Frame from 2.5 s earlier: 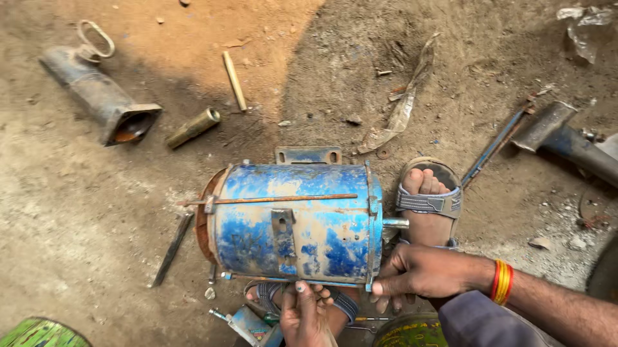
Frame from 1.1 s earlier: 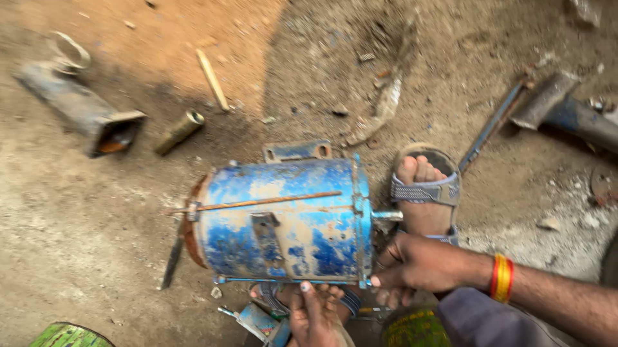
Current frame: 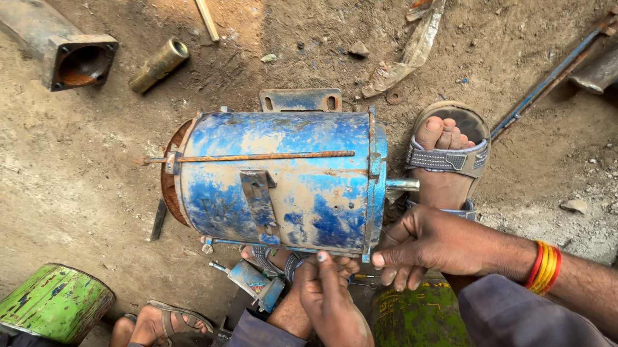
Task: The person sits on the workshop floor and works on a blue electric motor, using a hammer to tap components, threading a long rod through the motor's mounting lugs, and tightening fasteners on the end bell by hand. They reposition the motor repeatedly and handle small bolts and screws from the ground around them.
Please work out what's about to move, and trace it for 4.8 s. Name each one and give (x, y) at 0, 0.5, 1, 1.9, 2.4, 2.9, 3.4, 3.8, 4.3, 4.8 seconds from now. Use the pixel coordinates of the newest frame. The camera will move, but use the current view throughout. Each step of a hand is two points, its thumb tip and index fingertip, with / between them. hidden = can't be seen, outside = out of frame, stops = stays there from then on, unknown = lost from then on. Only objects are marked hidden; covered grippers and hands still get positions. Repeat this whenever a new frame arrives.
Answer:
blue motor end bell: (377, 188) (385, 183) (390, 183) stops
long blue threaded rod: (280, 248) (273, 247) (270, 248) (266, 248) (266, 248) (266, 248) (265, 250) (264, 250) (270, 249) (271, 248)
right hand: (375, 258)/(377, 269) (375, 262)/(374, 269) (376, 251)/(378, 268) (412, 191)/(413, 198) (388, 249)/(398, 241) (377, 248)/(410, 240) (378, 276)/(372, 278) (377, 255)/(378, 270) (376, 248)/(377, 268) (379, 254)/(377, 266)

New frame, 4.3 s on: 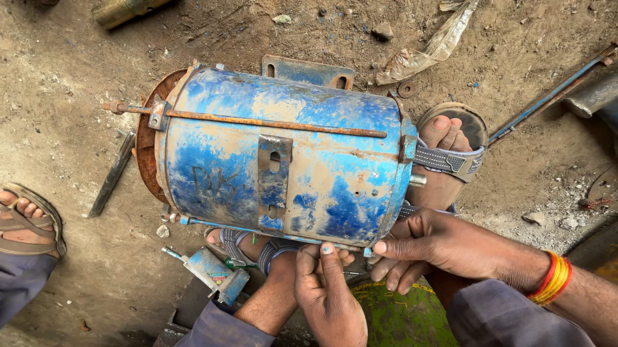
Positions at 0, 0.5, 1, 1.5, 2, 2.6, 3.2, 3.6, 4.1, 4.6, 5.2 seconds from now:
blue motor end bell: (402, 178) (403, 178) (404, 179) (400, 178) (391, 178) (407, 175) (411, 172) (410, 172) (389, 174) stops
left hand: (327, 249)/(337, 246) (327, 249)/(338, 245) (327, 250)/(339, 248) (317, 248)/(326, 244) (317, 249)/(325, 241) (292, 251)/(312, 241) (305, 251)/(329, 244) (309, 252)/(330, 246) (371, 235)/(378, 217) (356, 240)/(366, 217) (362, 269)/(362, 250)
right hand: (380, 242)/(375, 265) (382, 250)/(374, 262) (381, 244)/(374, 263) (407, 218)/(394, 210) (435, 201)/(433, 166) (414, 221)/(441, 101) (419, 148)/(446, 95) (425, 142)/(445, 92) (429, 136)/(430, 102) (428, 116)/(423, 92) (433, 136)/(427, 113)

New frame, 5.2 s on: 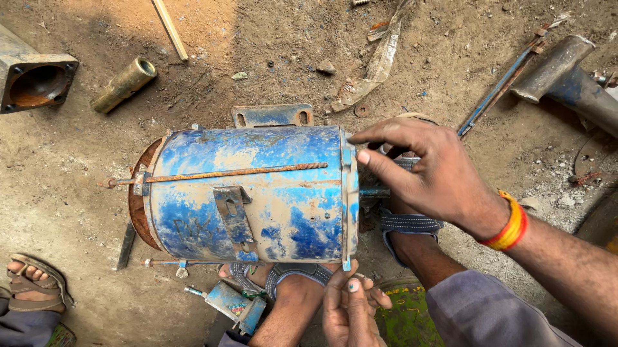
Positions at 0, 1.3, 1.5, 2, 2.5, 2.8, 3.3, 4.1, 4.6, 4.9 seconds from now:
left hand: (353, 283)/(353, 265) (346, 274)/(350, 264) (346, 275)/(351, 265) (346, 273)/(353, 266) (347, 274)/(353, 266) (347, 274)/(353, 266) (340, 278)/(355, 277) (351, 252)/(363, 225) (349, 245)/(355, 226) (351, 264)/(355, 249)
right hand: (365, 160)/(359, 141) (352, 168)/(354, 139) (353, 169)/(354, 139) (353, 168)/(353, 137) (351, 164)/(353, 130) (352, 163)/(354, 131) (353, 144)/(359, 129) (352, 157)/(344, 124) (352, 142)/(344, 121) (364, 132)/(354, 112)

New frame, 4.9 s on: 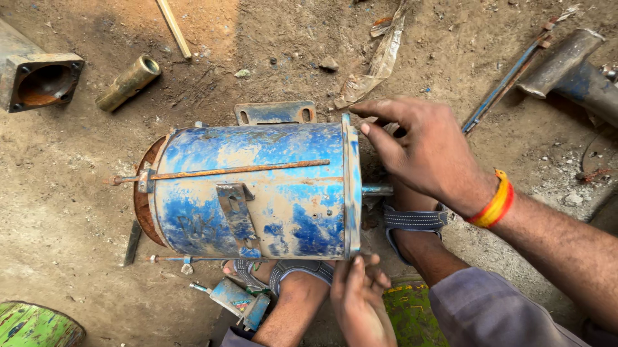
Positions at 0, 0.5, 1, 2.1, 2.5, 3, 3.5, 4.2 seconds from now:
blue motor end bell: (353, 191) (354, 191) (362, 186) (362, 189) (353, 195) (357, 195) (362, 196) (366, 189)
left hand: (353, 262)/(358, 247) (354, 271)/(362, 255) (364, 264)/(371, 251) (359, 257)/(367, 245) (350, 264)/(360, 251) (361, 271)/(361, 252) (362, 263)/(367, 254) (362, 265)/(370, 251)
right hand: (367, 130)/(357, 110) (368, 168)/(355, 127) (365, 181)/(355, 123) (355, 157)/(332, 130) (354, 165)/(334, 131) (366, 206)/(335, 136) (362, 208)/(332, 137) (365, 196)/(341, 122)

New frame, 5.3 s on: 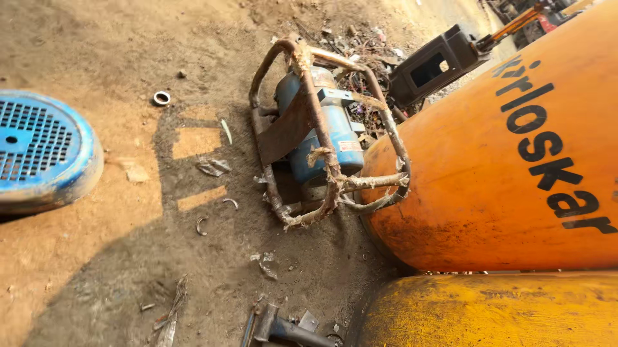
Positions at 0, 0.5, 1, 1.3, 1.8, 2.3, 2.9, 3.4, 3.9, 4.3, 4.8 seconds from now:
left hand: (220, 324)/(203, 308) outside outside outside outside outside outside outside outside outside outside

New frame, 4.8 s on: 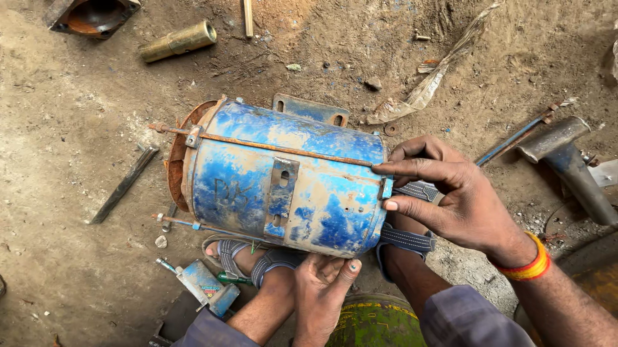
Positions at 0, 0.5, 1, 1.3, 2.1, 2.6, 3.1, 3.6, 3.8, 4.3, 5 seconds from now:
blue motor end bell: (379, 204) (383, 202) (383, 198) (381, 199) (380, 199) (380, 202) (375, 200) (361, 203) (358, 203) (374, 201) (402, 201)
left hand: (356, 263)/(347, 245) (359, 262)/(351, 245) (357, 263)/(347, 246) (355, 264)/(346, 245) (355, 264)/(347, 243) (268, 260)/(263, 261) (137, 112)/(157, 115) (140, 119)/(163, 122) (139, 115)/(151, 116) (347, 273)/(345, 250) (312, 250)/(345, 222)
right hand: (388, 211)/(378, 170) (394, 203)/(383, 170) (390, 202)/(395, 137) (381, 207)/(390, 137) (390, 190)/(389, 136) (393, 157)/(383, 136) (404, 151)/(382, 130) (401, 132)/(373, 132) (384, 140)/(371, 138) (391, 135)/(368, 154) (408, 131)/(365, 146)

